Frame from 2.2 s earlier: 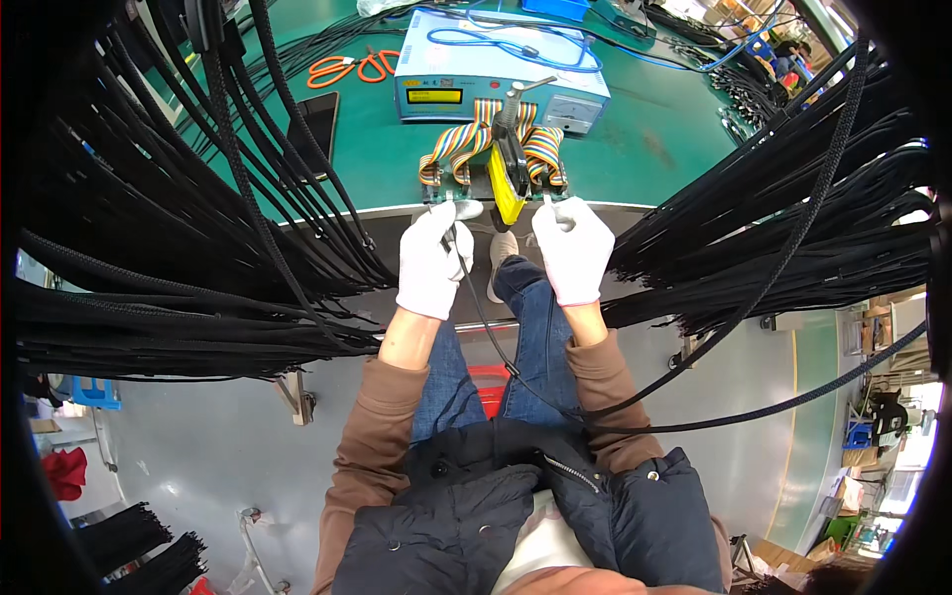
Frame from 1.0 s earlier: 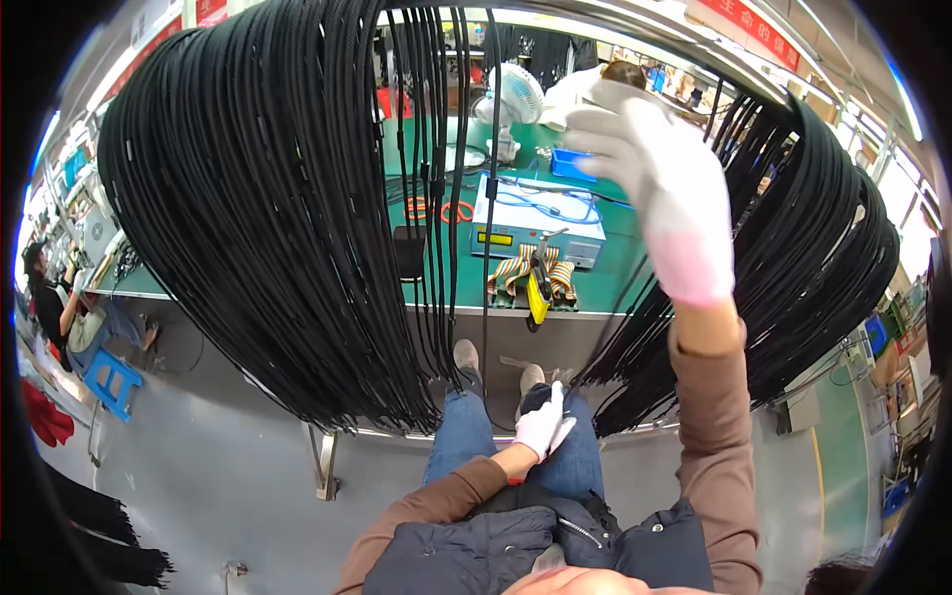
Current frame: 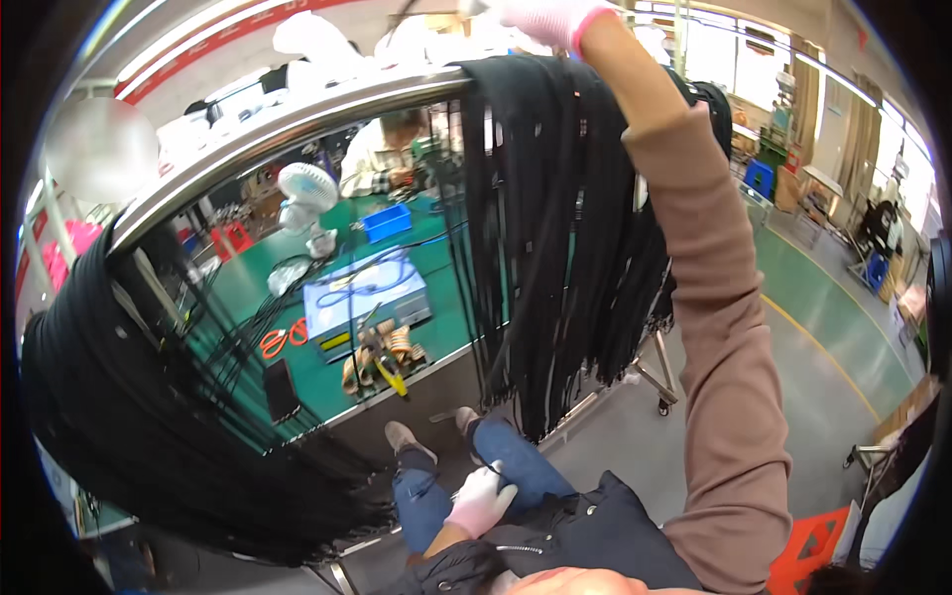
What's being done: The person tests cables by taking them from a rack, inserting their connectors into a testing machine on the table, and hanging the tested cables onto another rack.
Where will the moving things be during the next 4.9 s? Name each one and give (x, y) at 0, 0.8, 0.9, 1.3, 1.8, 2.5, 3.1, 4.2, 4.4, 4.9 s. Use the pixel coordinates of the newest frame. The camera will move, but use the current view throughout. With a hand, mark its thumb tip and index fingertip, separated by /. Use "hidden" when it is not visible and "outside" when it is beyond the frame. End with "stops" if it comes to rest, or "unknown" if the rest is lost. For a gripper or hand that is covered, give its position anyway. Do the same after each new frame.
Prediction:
black braided cable: hidden hidden hidden (365, 235) (410, 316) (453, 342) (482, 444) (456, 473) (452, 477) (465, 508)
left hand: (511, 491)/(500, 471) (477, 454)/(470, 435) (467, 428)/(462, 409) (388, 294)/(373, 261) (353, 288)/(341, 260) (460, 454)/(469, 456) (449, 440)/(447, 432) (388, 407)/(395, 408) (386, 403)/(392, 404) (385, 413)/(392, 408)
right hand: (498, 27)/(520, 23) (578, 34)/(576, 8) (513, 49)/(516, 24) (463, 43)/(466, 33) (482, 23)/(490, 10) (435, 489)/(432, 488) (437, 415)/(428, 422) (445, 382)/(435, 386) (444, 389)/(439, 387) (444, 376)/(443, 374)

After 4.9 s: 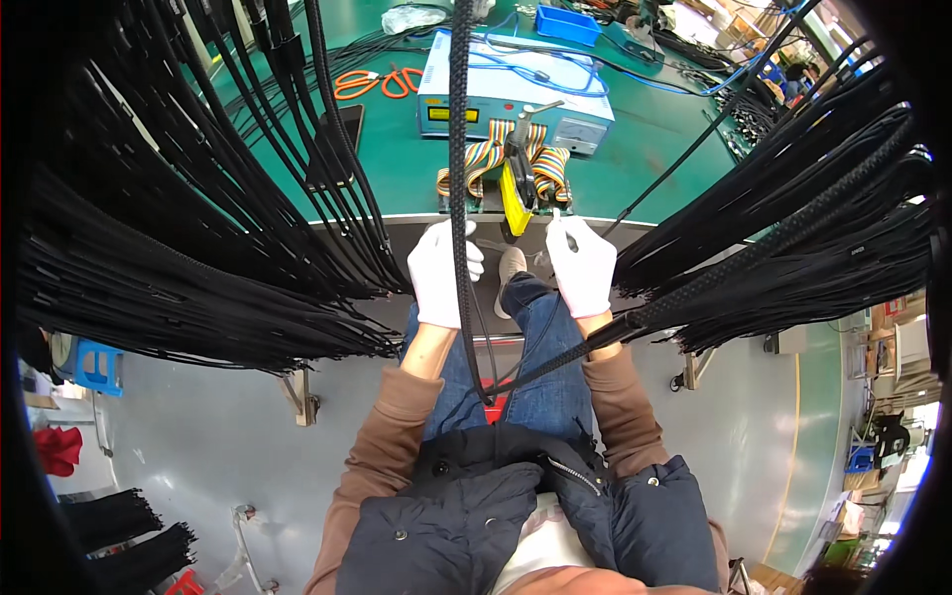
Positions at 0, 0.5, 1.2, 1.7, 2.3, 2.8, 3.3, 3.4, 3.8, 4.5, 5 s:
black braided cable: (485, 396) (470, 399) (583, 278) (498, 298) hidden hidden hidden hidden hidden hidden hidden
black braided cable: hidden hidden (499, 47) (630, 144) (623, 177) (577, 372) (548, 351) (562, 353) (592, 382) (556, 367) (519, 344)
left hand: (455, 235)/(466, 232) (533, 372)/(537, 364) (583, 197)/(582, 153) (457, 216)/(472, 220) (510, 291)/(518, 308) (527, 301)/(533, 304) (476, 249)/(479, 248) (470, 241)/(472, 240) (468, 228)/(464, 239) (459, 227)/(458, 231) (579, 369)/(586, 364)

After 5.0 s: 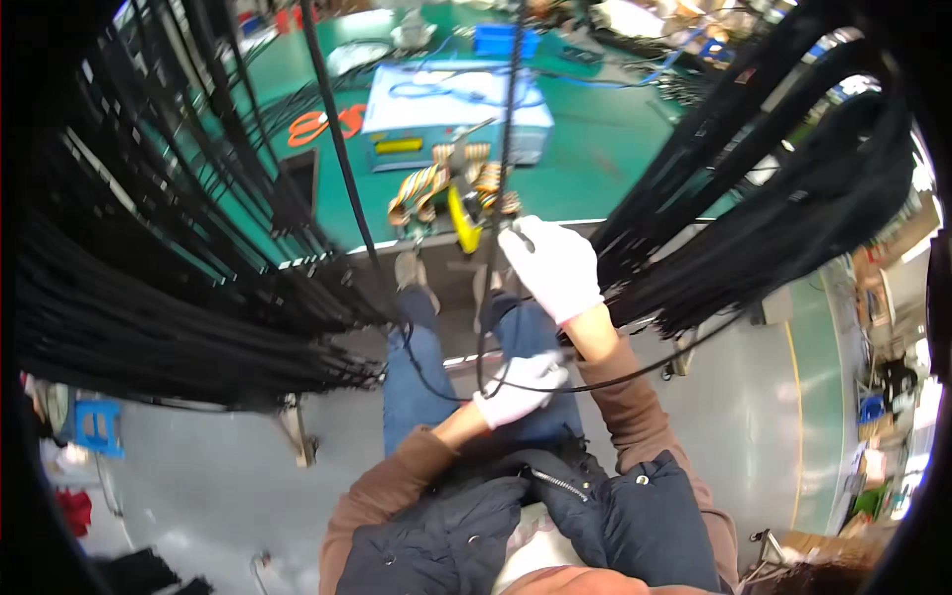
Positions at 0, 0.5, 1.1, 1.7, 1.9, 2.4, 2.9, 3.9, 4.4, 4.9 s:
black braided cable: (483, 357) (464, 309) (461, 302) hidden hidden hidden hidden hidden hidden hidden
black braided cable: hidden hidden (584, 177) (575, 186) (553, 207) (578, 380) (577, 358) (587, 376) (594, 362) (491, 297)
left hand: (550, 372)/(558, 366) (385, 255)/(401, 240) (385, 252)/(398, 243) (426, 299)/(438, 296) (469, 326)/(482, 328) (479, 321)/(490, 317) (424, 271)/(438, 261) (409, 251)/(431, 246) (500, 353)/(510, 346) (316, 306)/(314, 273)

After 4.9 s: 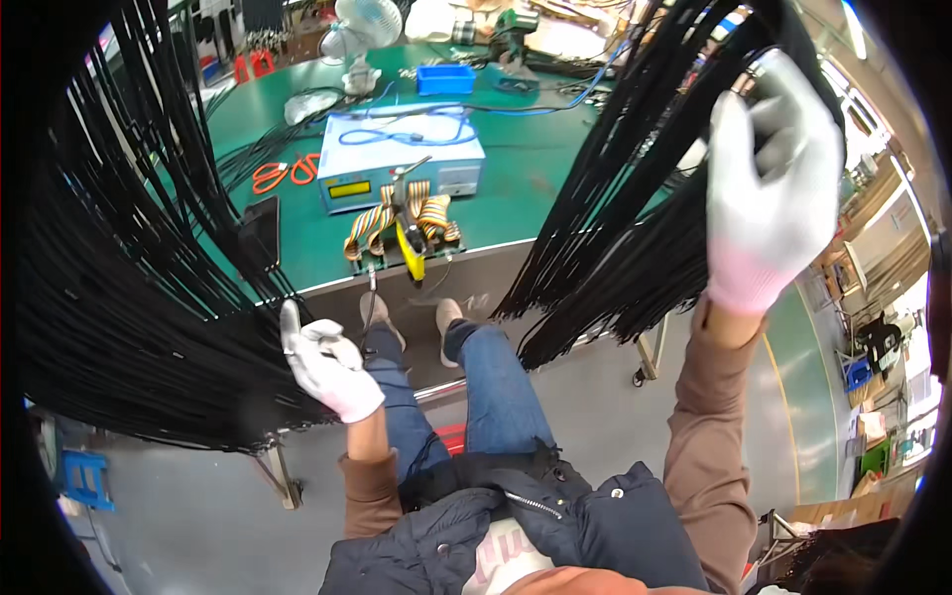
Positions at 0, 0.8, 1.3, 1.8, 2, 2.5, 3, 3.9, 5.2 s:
black braided cable: (443, 280) (443, 280) (434, 300) hidden hidden hidden hidden hidden hidden
black braided cable: hidden (466, 130) (502, 193) (539, 336) (541, 379) (538, 392) (563, 411) (521, 413) (446, 284)
left hand: (293, 332)/(291, 303) (413, 278)/(418, 256) (375, 283)/(390, 289) (440, 343)/(451, 343) (441, 342)/(453, 338) (417, 322)/(426, 312) (380, 281)/(404, 275) (382, 296)/(403, 294) (345, 329)/(346, 297)
right hand: (731, 105)/(751, 81) (461, 172)/(458, 117) (453, 277)/(441, 279) (473, 388)/(455, 377) (490, 389)/(471, 376) (466, 285)/(450, 284) (469, 275)/(453, 276) (460, 269)/(461, 264) (556, 177)/(565, 161)

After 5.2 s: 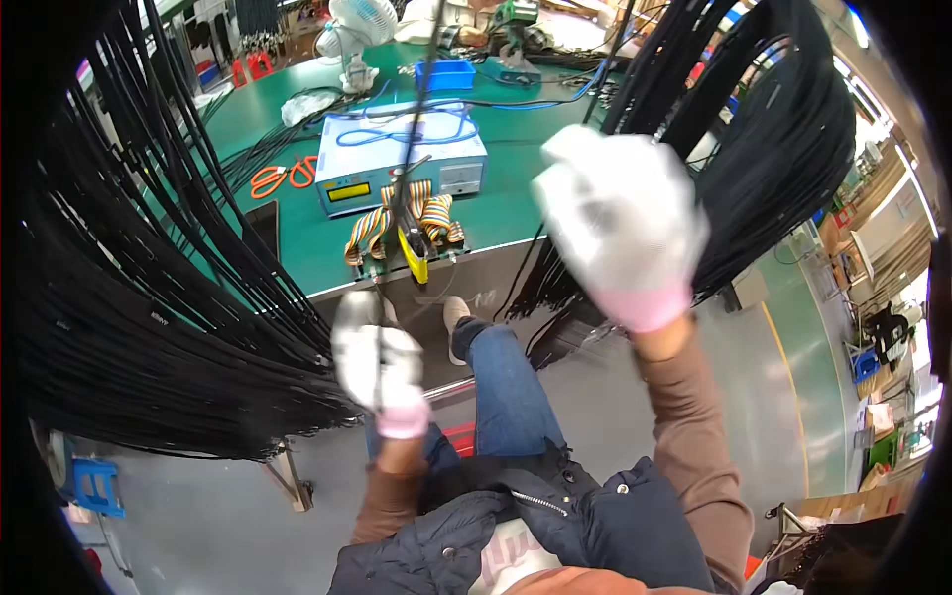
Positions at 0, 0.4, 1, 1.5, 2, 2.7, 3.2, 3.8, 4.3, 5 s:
black braided cable: (446, 280) (446, 280) (440, 334) hidden hidden hidden hidden hidden hidden hidden
black braided cable: (412, 134) (525, 192) (506, 187) (549, 214) (575, 354) (555, 369) (557, 377) (554, 364) (561, 358) (380, 290)
left hand: (351, 334)/(351, 301) (379, 286)/(402, 265) (368, 278)/(383, 278) (402, 296)/(418, 310) (453, 331)/(464, 333) (417, 317)/(427, 312) (384, 282)/(401, 286) (376, 274)/(395, 277) (393, 317)/(405, 313) (315, 318)/(309, 285)

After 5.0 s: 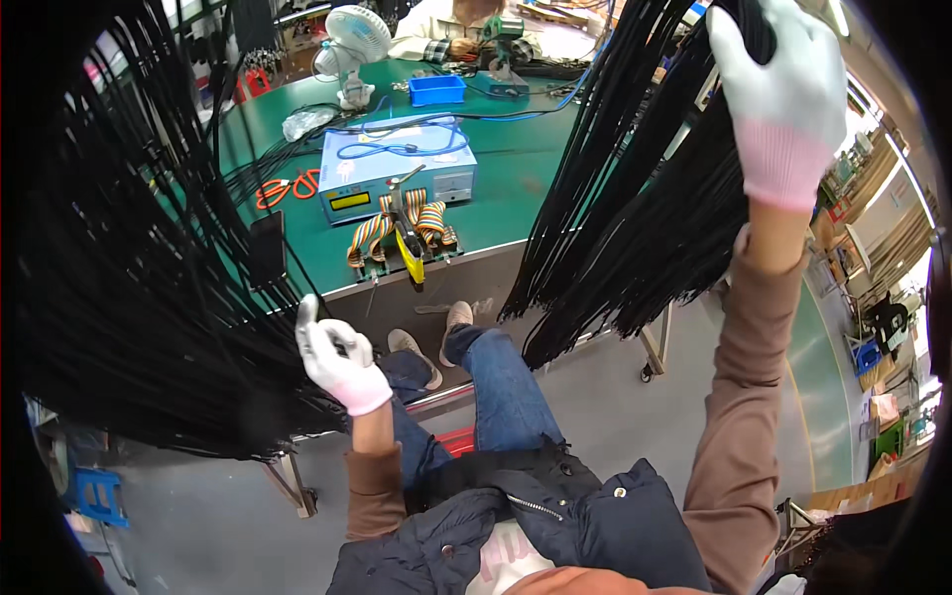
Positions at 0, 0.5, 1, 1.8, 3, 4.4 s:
black braided cable: (372, 297) (372, 297) (415, 329) hidden hidden hidden
black braided cable: (295, 260) (459, 197) (473, 189) (520, 320) (549, 386) (545, 384)
left hand: (313, 326)/(307, 295) (405, 302)/(410, 285) (367, 290)/(381, 295) (462, 345)/(472, 350) (389, 300)/(401, 299) (502, 405)/(502, 412)
right hand: (754, 9)/outside (603, 18)/outside (444, 278)/(435, 283) (461, 345)/(437, 346) (458, 284)/(448, 283) (452, 274)/(454, 272)

